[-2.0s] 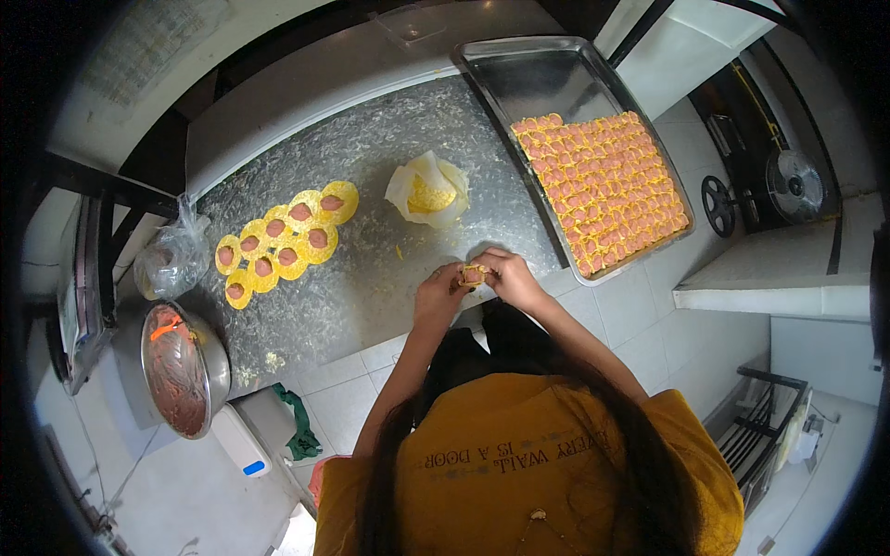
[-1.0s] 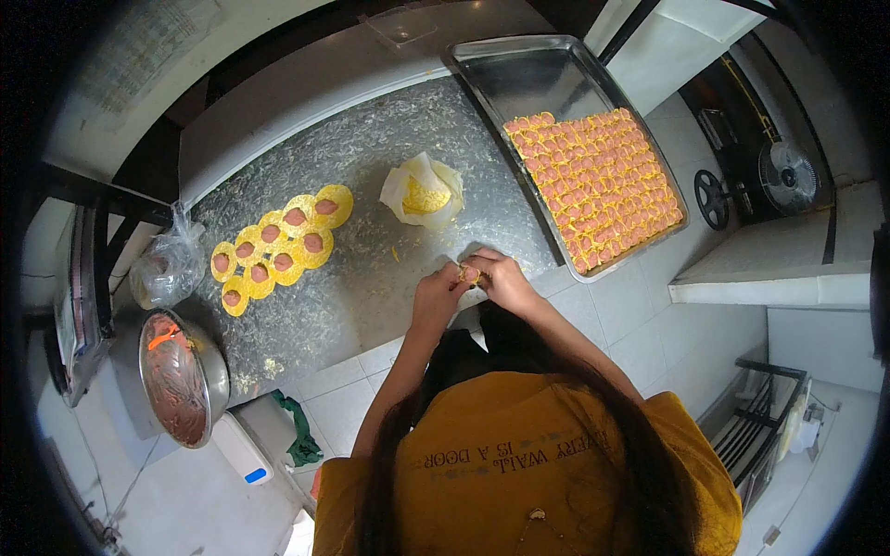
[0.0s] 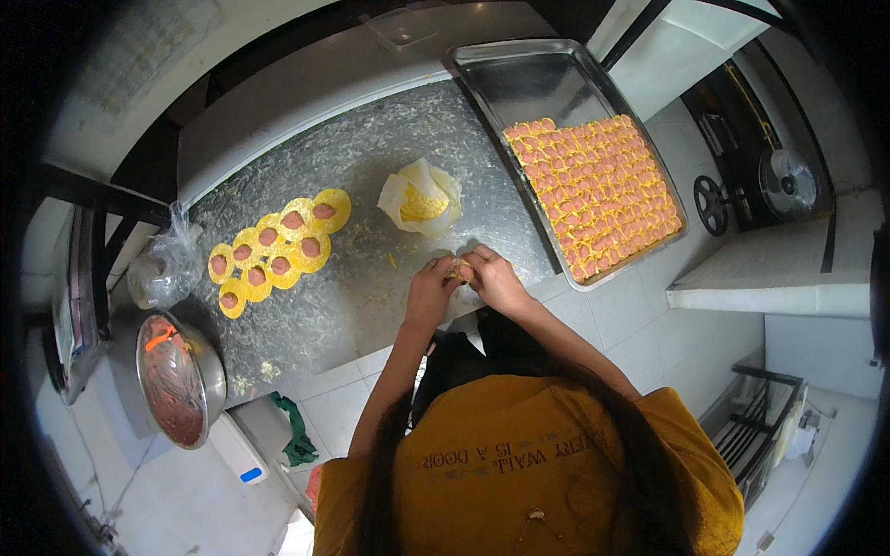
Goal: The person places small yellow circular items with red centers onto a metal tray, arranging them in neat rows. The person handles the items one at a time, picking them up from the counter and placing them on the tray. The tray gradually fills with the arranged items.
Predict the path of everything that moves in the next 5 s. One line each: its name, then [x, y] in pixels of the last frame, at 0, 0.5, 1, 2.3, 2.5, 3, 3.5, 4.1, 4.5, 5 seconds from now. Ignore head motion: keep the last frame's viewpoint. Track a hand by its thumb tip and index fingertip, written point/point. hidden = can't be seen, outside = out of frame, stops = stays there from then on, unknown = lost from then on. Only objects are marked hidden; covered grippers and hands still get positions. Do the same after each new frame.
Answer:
yellow dumpling wrapper with meat filling: [463, 271] [465, 267] [463, 263] [463, 265] [461, 266] [464, 261] [457, 267] [587, 117] [547, 123] [552, 125]
yellow dumpling wrapper with meat filling: [310, 249] [310, 249] [310, 249] [310, 249] [310, 249] [310, 249] [310, 249] [313, 249] [323, 275] [326, 282]
left hand: [461, 280]/[455, 260] [460, 277]/[455, 258] [455, 274]/[450, 255] [460, 273]/[452, 258] [460, 274]/[450, 259] [464, 270]/[455, 257] [384, 290]/[377, 282] [309, 270]/[302, 280] [322, 301]/[315, 308] [327, 306]/[321, 312]
right hand: [474, 275]/[466, 263] [473, 273]/[466, 256] [474, 270]/[464, 248] [472, 270]/[464, 252] [476, 269]/[467, 249] [473, 265]/[463, 254] [467, 274]/[454, 251] [585, 121]/[581, 109] [551, 128]/[539, 125] [552, 126]/[539, 122]

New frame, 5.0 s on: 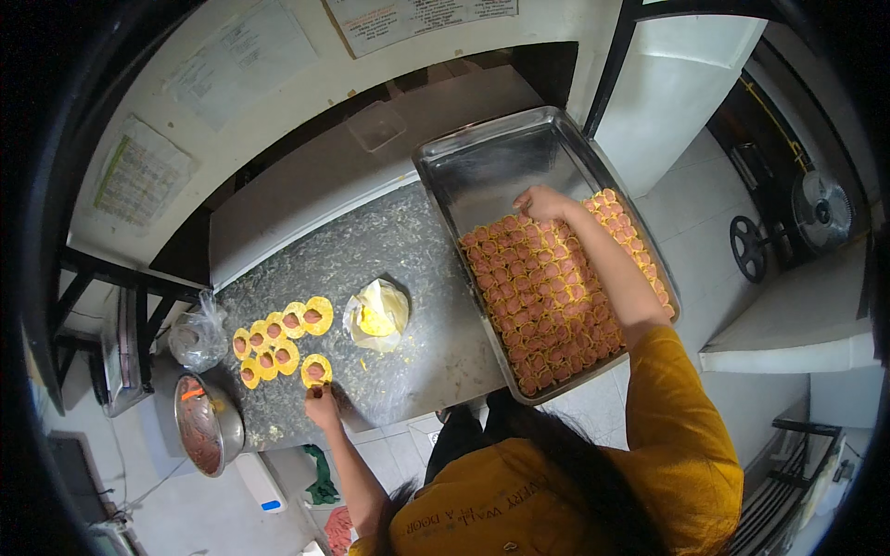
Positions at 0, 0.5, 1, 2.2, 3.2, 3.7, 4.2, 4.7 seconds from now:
yellow dumpling wrapper with meat filling: [316, 371] [317, 370] [318, 371] [389, 375] [407, 388] [412, 391] stops
left hand: [325, 385]/[320, 389] [322, 386]/[321, 391] [317, 386]/[314, 390] [388, 382]/[386, 365] [412, 390]/[406, 379] [423, 394]/[415, 382] stops
right hand: [527, 213]/[516, 209] [529, 214]/[514, 211] [522, 183]/[510, 168] [412, 374]/[405, 363] [431, 385]/[413, 374] [436, 384]/[420, 377] [442, 389]/[424, 374] [435, 386]/[423, 374]

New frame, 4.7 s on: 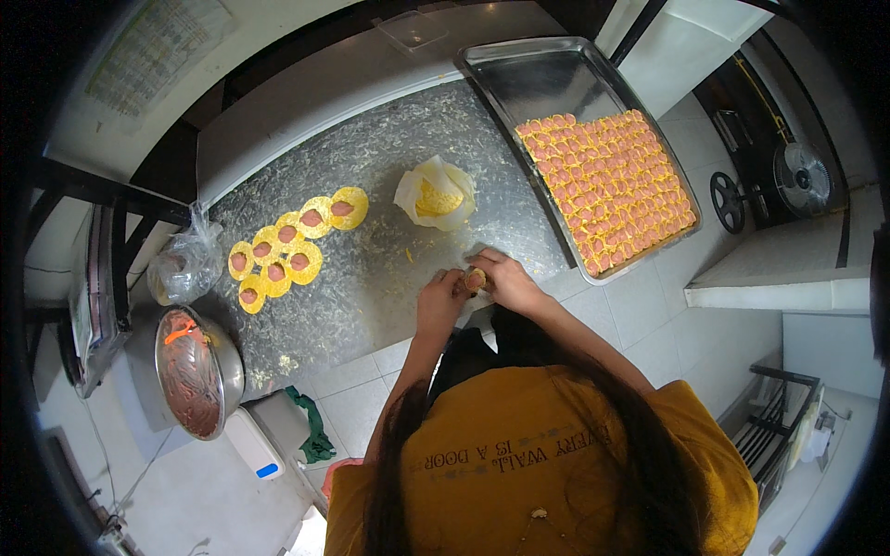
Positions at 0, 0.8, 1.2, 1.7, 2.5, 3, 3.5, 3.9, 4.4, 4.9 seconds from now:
yellow dumpling wrapper with meat filling: [474, 279] [474, 277] [471, 276] [473, 277] [470, 273] [470, 271] [468, 275] [492, 263] [579, 109] [566, 121]
yellow dumpling wrapper with meat filling: [302, 261] [302, 261] [302, 261] [302, 261] [302, 261] [302, 261] [302, 261] [303, 264] [343, 291] [366, 294]
left hand: [469, 289]/[463, 274] [466, 286]/[463, 270] [470, 284]/[464, 268] [467, 290]/[462, 273] [464, 282]/[457, 268] [464, 280]/[459, 267] [450, 281]/[442, 271] [311, 285]/[303, 293] [338, 308]/[340, 312] [362, 314]/[359, 319]
right hand: [484, 282]/[472, 269] [486, 282]/[472, 266] [481, 280]/[470, 266] [482, 278]/[471, 264] [483, 275]/[472, 259] [485, 280]/[480, 257] [480, 277]/[464, 260] [502, 266]/[488, 252] [586, 114]/[573, 105] [571, 130]/[560, 126]

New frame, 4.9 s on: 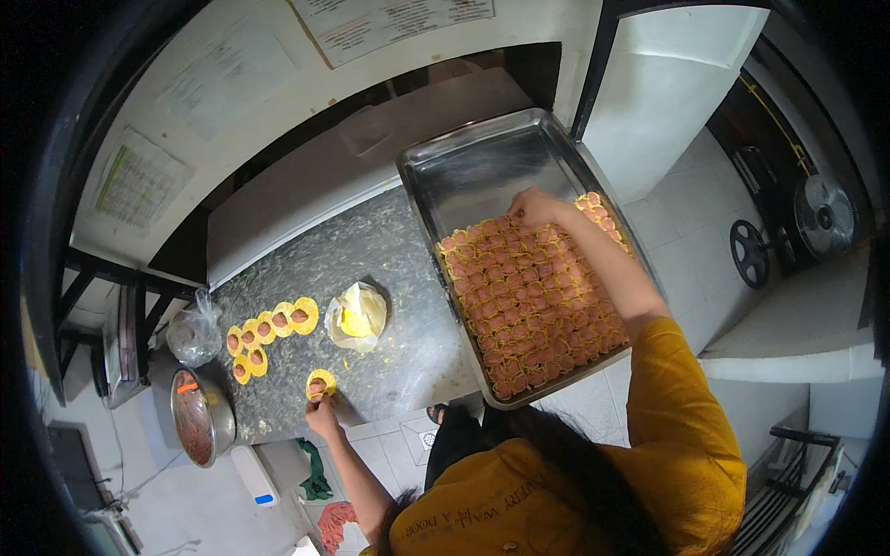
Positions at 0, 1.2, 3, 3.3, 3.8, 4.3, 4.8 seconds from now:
yellow dumpling wrapper with meat filling: [320, 385] [370, 378] [392, 386] [392, 386] stops
left hand: [324, 396]/[323, 399] [359, 375]/[364, 363] [398, 393]/[390, 381] stops
right hand: [522, 224]/[512, 219] [388, 366]/[384, 361] [414, 386]/[395, 373] [416, 386]/[398, 374] stops

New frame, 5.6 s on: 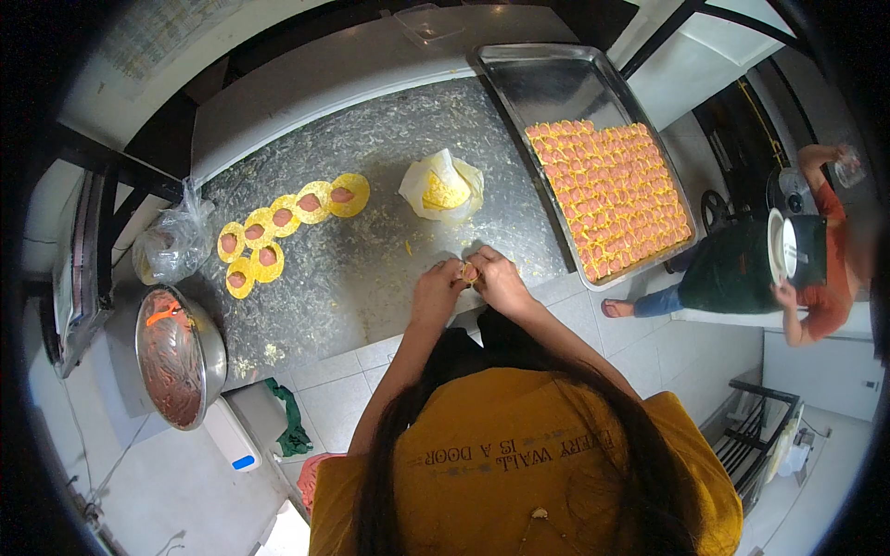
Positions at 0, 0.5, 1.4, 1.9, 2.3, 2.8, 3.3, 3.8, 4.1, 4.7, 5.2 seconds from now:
yellow dumpling wrapper with meat filling: [469, 274] [471, 272] [469, 275] [486, 265] [615, 125] [578, 128] [578, 128] [596, 126] stops
yellow dumpling wrapper with meat filling: [239, 279] [239, 279] [239, 279] [239, 298] [284, 318] [362, 319] [398, 300] [445, 270] [451, 271] [452, 273] [451, 279]
left hand: [467, 281]/[457, 271] [468, 281]/[460, 267] [261, 303]/[256, 305] [228, 310]/[229, 302] [272, 337]/[274, 322] [342, 339]/[345, 321] [372, 316]/[378, 303] [417, 281]/[420, 263] [432, 274]/[435, 259] [437, 282]/[437, 268] [437, 295]/[432, 278]
right hand: [479, 276]/[472, 263] [481, 276]/[474, 266] [474, 278]/[458, 265] [487, 271]/[478, 254] [616, 134]/[611, 118] [586, 127]/[573, 121] [588, 130]/[573, 126] [536, 164]/[524, 152] [465, 261]/[457, 261] [466, 274]/[461, 261] [472, 286]/[464, 270]

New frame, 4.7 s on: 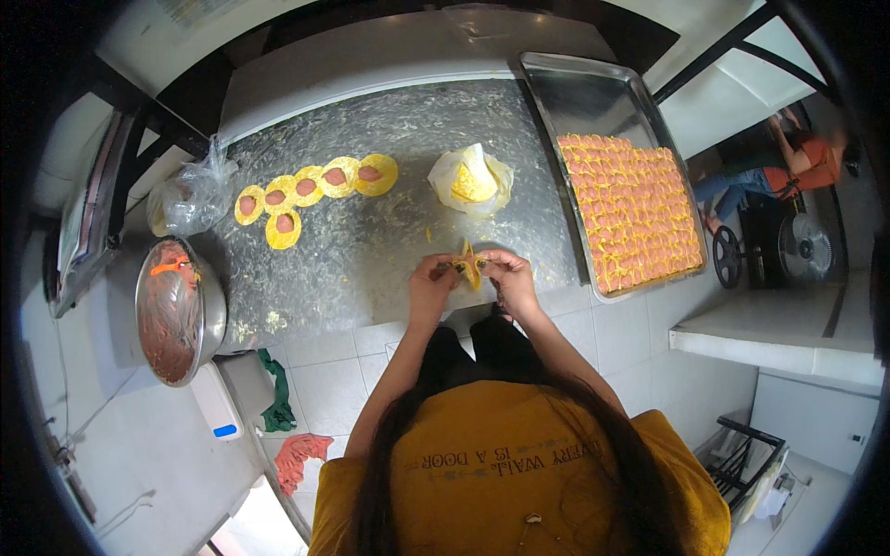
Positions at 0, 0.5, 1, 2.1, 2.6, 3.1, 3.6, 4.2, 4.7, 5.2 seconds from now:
left hand: [451, 272]/[453, 259] [451, 285]/[448, 267] [463, 290]/[455, 277] [470, 287]/[464, 274] [468, 287]/[464, 271] [473, 287]/[470, 270] [474, 284]/[467, 272] [476, 278]/[470, 263] stops
right hand: [481, 269]/[478, 255] [486, 281]/[480, 264] [488, 286]/[476, 266] [486, 286]/[475, 272] [488, 283]/[480, 267] [485, 282]/[478, 267] [493, 280]/[485, 261] stops

